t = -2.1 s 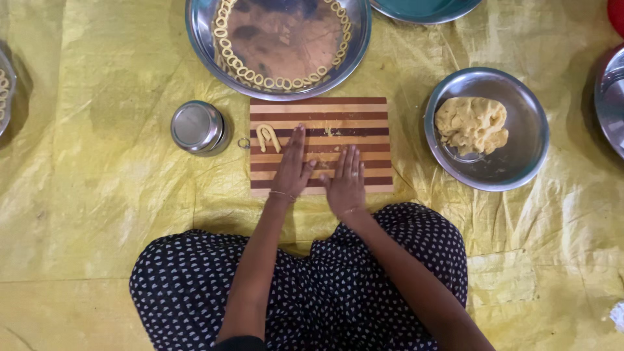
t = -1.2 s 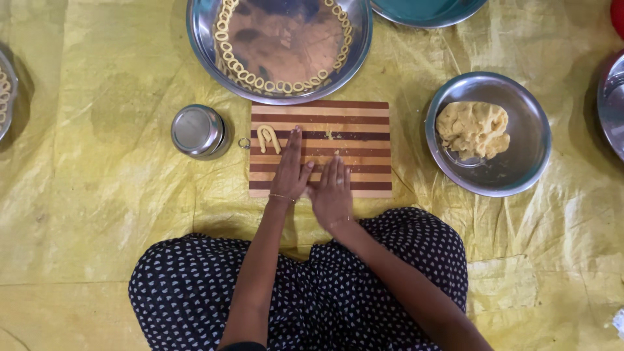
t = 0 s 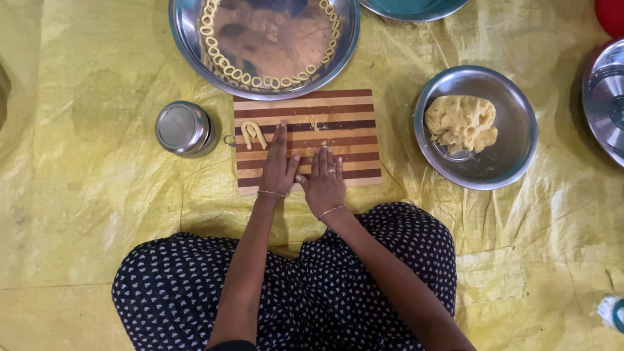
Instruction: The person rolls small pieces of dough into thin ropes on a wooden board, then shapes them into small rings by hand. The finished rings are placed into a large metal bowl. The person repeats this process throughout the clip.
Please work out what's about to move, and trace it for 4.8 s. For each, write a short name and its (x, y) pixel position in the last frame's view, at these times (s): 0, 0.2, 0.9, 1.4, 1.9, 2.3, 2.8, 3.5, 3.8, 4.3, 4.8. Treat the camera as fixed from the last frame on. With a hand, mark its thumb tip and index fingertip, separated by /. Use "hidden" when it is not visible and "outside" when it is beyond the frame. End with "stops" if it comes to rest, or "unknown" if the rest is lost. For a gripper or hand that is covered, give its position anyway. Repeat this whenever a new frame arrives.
left hand: (299, 151)/(282, 123) (298, 151)/(281, 123) (282, 145)/(278, 120) stops
right hand: (298, 175)/(319, 150) (305, 159)/(324, 134) (293, 188)/(309, 158) (286, 195)/(304, 167) (286, 189)/(306, 164) (287, 190)/(304, 167) (288, 198)/(301, 169) (310, 182)/(332, 155) (287, 195)/(302, 165) (282, 194)/(289, 161) (313, 173)/(334, 150)

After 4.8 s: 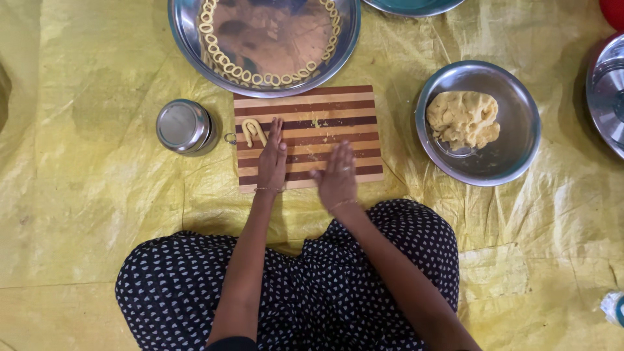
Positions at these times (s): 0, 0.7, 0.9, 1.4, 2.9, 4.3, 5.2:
left hand: (281, 143)/(273, 118) (283, 146)/(277, 122) (283, 148)/(276, 123) (283, 147)/(277, 122) (287, 150)/(280, 126) stops
right hand: (312, 170)/(333, 147) (296, 170)/(305, 145) (294, 144)/(305, 117) (293, 147)/(309, 121) (296, 164)/(313, 137) (296, 148)/(312, 121) (291, 158)/(307, 132)

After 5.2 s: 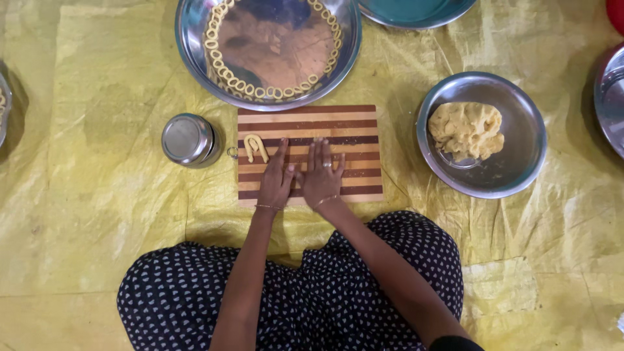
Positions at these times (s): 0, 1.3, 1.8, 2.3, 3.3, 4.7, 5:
left hand: (292, 163)/(283, 137) (290, 160)/(277, 135) (287, 161)/(275, 134) (292, 159)/(278, 135) (296, 161)/(282, 135) (261, 148)/(270, 129) (267, 155)/(275, 133)
right hand: (294, 168)/(311, 142) (322, 170)/(348, 148) (295, 150)/(302, 123) (328, 153)/(348, 132) (334, 105)/(355, 86) (275, 156)/(292, 131) (292, 164)/(308, 139)

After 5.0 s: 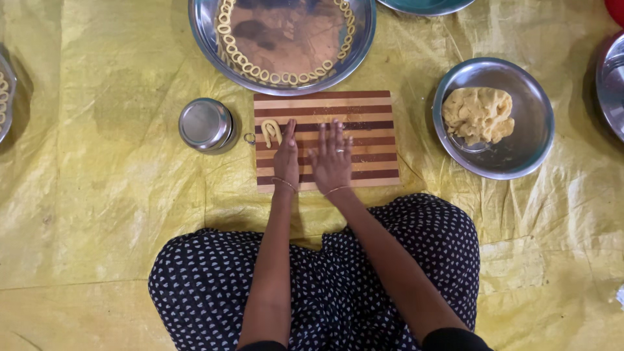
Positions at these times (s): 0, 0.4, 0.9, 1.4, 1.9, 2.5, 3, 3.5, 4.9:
left hand: (289, 139)/(292, 120) (292, 140)/(292, 120) (297, 138)/(295, 119) (299, 136)/(297, 119) (298, 140)/(294, 120) (304, 139)/(298, 120) (303, 141)/(297, 121) stops
right hand: (309, 149)/(324, 125) (366, 139)/(388, 121) (310, 154)/(322, 127) (343, 139)/(361, 116) (317, 107)/(334, 85) (353, 138)/(373, 118) (320, 111)/(339, 90) (314, 150)/(329, 124) (310, 132)/(324, 106)

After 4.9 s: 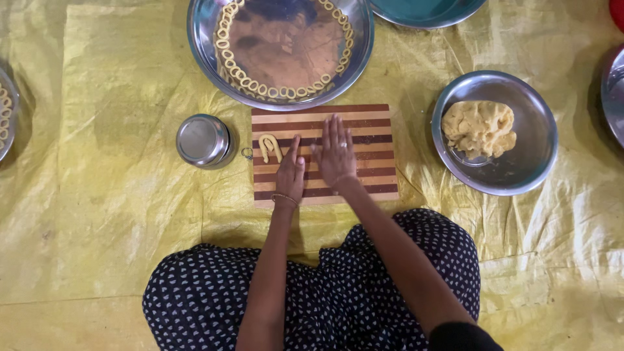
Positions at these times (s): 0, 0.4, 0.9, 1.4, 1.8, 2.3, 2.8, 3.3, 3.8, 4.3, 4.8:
left hand: (300, 157)/(296, 135) (302, 157)/(297, 136) (301, 157)/(297, 134) (333, 165)/(321, 138) (327, 161)/(297, 139) (331, 145)/(306, 122) (331, 143)/(310, 135) (329, 134)/(306, 109) (341, 133)/(330, 104) (358, 132)/(350, 101) (375, 132)/(375, 102)
right hand: (311, 143)/(326, 118) (309, 146)/(322, 119) (328, 165)/(339, 137) (374, 152)/(369, 135) (380, 158)/(382, 143) (395, 134)/(396, 125) (388, 135)/(389, 126) (386, 134)/(385, 126) (389, 131)/(387, 123) (390, 128)/(388, 122) (392, 127)/(390, 121)

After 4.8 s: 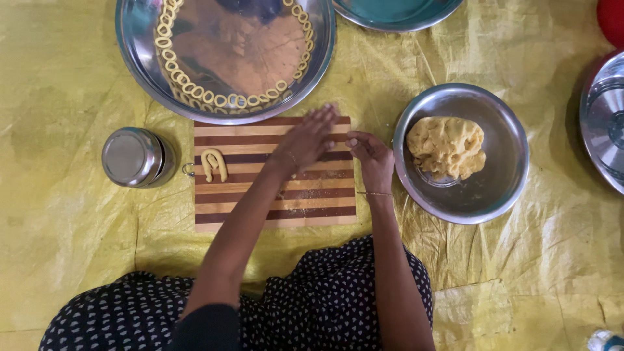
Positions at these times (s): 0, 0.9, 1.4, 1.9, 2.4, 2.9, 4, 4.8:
left hand: (337, 143)/(339, 111) (356, 193)/(354, 171) (314, 185)/(286, 162) (321, 203)/(291, 174) (336, 216)/(304, 184) (317, 196)/(293, 172) (310, 221)/(285, 231) (357, 202)/(335, 174)

